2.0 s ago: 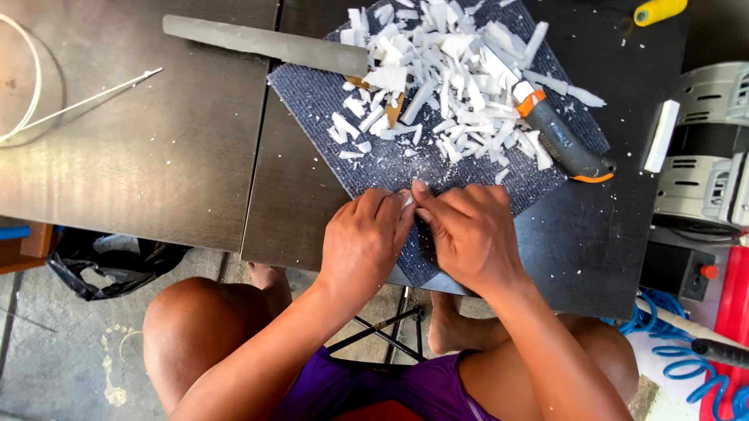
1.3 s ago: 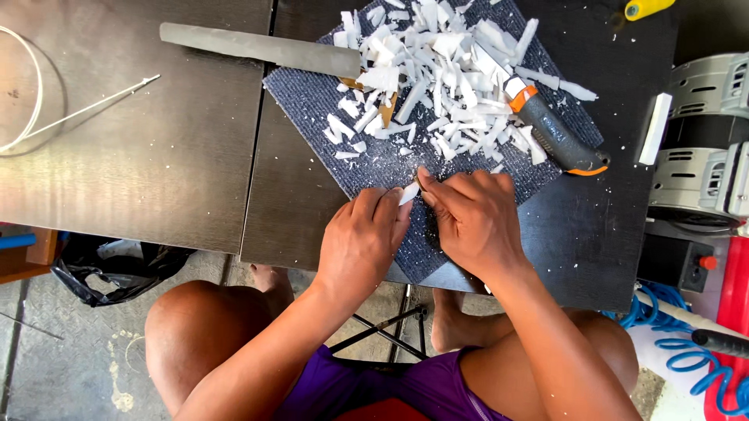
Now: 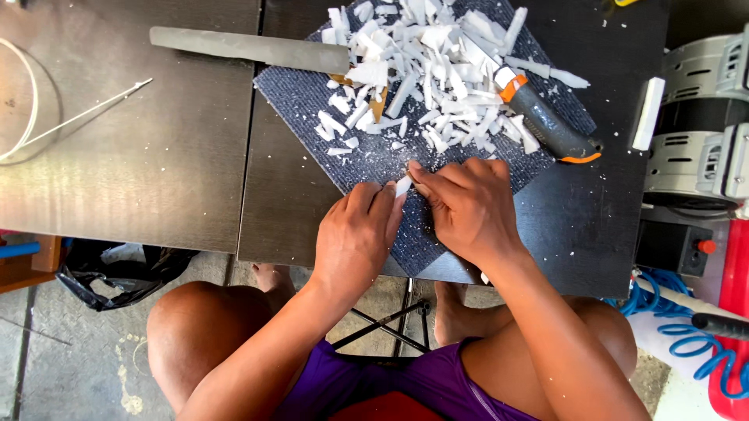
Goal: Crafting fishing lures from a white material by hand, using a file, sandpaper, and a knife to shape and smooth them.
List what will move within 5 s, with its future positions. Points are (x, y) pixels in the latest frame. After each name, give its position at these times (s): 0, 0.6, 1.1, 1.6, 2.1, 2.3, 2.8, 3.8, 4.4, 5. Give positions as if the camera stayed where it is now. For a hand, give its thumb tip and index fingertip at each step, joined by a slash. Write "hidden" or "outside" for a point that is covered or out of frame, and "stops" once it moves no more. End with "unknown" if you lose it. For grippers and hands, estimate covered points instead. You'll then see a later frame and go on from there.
small brown sandpaper piece: (412, 170) (408, 176) (406, 178) (421, 169) (411, 177) (416, 174) (414, 171) (415, 169) (415, 168) (436, 168)
right hand: (419, 184)/(412, 176) (415, 196)/(406, 188) (413, 198)/(405, 186) (428, 184)/(421, 171) (417, 196)/(407, 188) (420, 192)/(411, 184) (424, 189)/(410, 181) (425, 184)/(413, 177) (425, 186)/(415, 179) (443, 187)/(430, 159)

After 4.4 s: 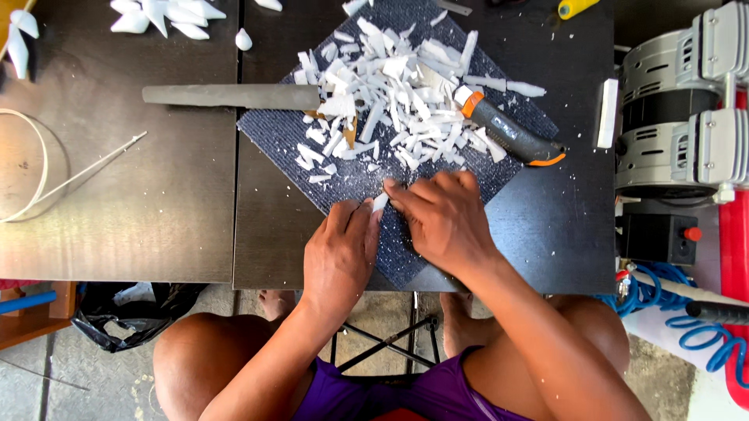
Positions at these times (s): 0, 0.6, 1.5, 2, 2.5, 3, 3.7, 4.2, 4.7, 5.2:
small white tapered lure body: (379, 202) (385, 203) (387, 217) (384, 207) (382, 210) (391, 210) (382, 206) stops
small brown sandpaper piece: (389, 185) (403, 183) (412, 183) (409, 183) (417, 192) (412, 191) (413, 190) (394, 201) (392, 206) (400, 209)
right hand: (399, 200)/(391, 195) (413, 199)/(396, 176) (407, 210)/(402, 187) (410, 210)/(400, 182) (418, 200)/(425, 156) (419, 194)/(409, 183) (425, 191)/(424, 181) (409, 201)/(396, 185) (400, 205)/(388, 189) (402, 212)/(393, 195)

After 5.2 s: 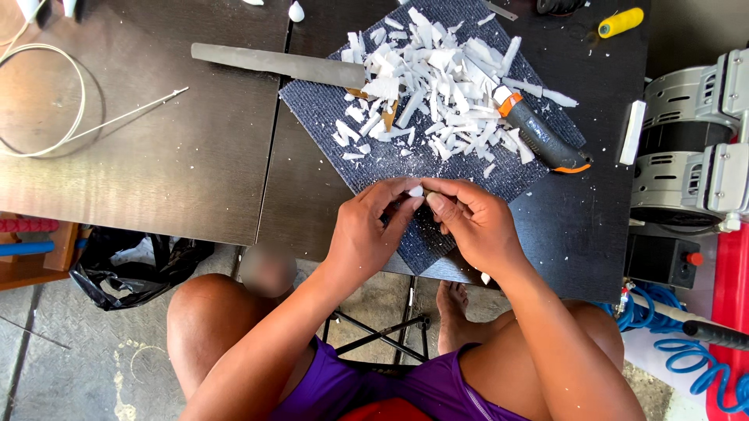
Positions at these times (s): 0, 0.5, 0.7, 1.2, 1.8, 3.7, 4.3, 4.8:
small white tapered lure body: (415, 192) (428, 189) (432, 194) (432, 199) (425, 196) (338, 164) stops
small brown sandpaper piece: (432, 196) (448, 197) (446, 195) (449, 186) (436, 190) hidden hidden hidden
left hand: (418, 200)/(418, 182) (420, 203)/(425, 179) (429, 211)/(432, 185) (431, 216)/(431, 189) (427, 204)/(426, 186) (324, 162)/(333, 157) stops
right hand: (434, 199)/(427, 182) (452, 201)/(456, 190) (450, 197)/(458, 189) (451, 193)/(455, 192) (436, 198)/(442, 192) unknown

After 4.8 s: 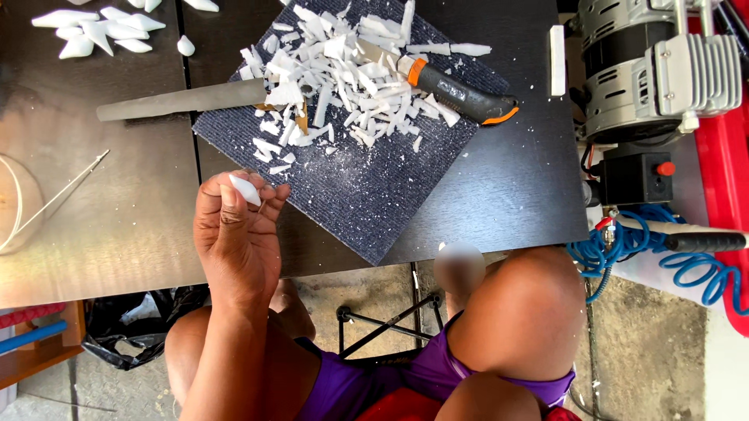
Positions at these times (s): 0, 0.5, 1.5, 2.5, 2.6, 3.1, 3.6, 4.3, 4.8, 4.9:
small white tapered lure body: (245, 189) (253, 185) (346, 189) stops
small brown sandpaper piece: hidden hidden (363, 179) (353, 184) (354, 180) (352, 185) (349, 183) (349, 181) (358, 168) (368, 165)
left hand: (226, 191)/(239, 181) (234, 185)/(247, 175) (347, 200)/(340, 189) (342, 200)/(336, 192) stops
right hand: (386, 186)/(381, 196) outside/(247, 420) (363, 178)/(374, 190) (350, 179)/(364, 186) (352, 174)/(365, 182) (351, 175)/(363, 183) (349, 172)/(360, 184) (350, 169)/(362, 178) (362, 156)/(369, 163) (370, 157)/(377, 153)

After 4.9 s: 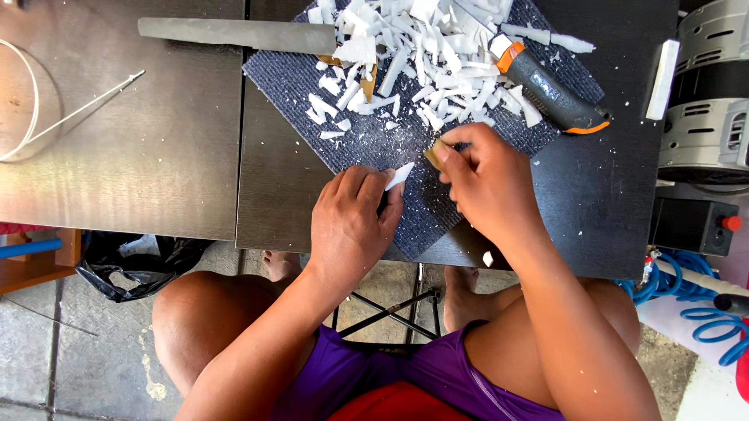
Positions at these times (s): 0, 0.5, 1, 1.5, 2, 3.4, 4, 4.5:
small brown sandpaper piece: (434, 154) (432, 175) (403, 166) (405, 161) (410, 159) (408, 160) (407, 166) (406, 167)
right hand: (440, 146)/(446, 143) (436, 196)/(434, 170) (416, 190)/(405, 167) (420, 186)/(398, 166) (427, 182)/(405, 163) (434, 180)/(403, 171) (434, 183)/(412, 185) (430, 182)/(411, 183)

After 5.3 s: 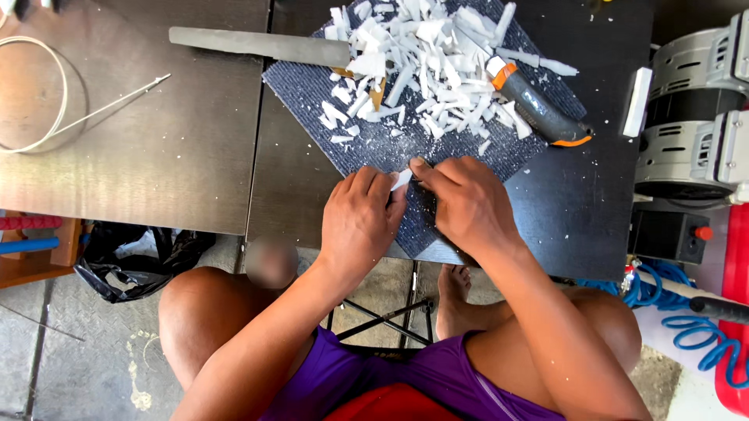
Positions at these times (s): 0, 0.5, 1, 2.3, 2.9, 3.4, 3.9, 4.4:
right hand: (435, 182)/(416, 179) (434, 184)/(413, 175) (436, 179)/(420, 164) (440, 186)/(419, 180) (440, 189)/(418, 182) (443, 189)/(418, 187) (443, 187)/(417, 182) (435, 184)/(413, 171)

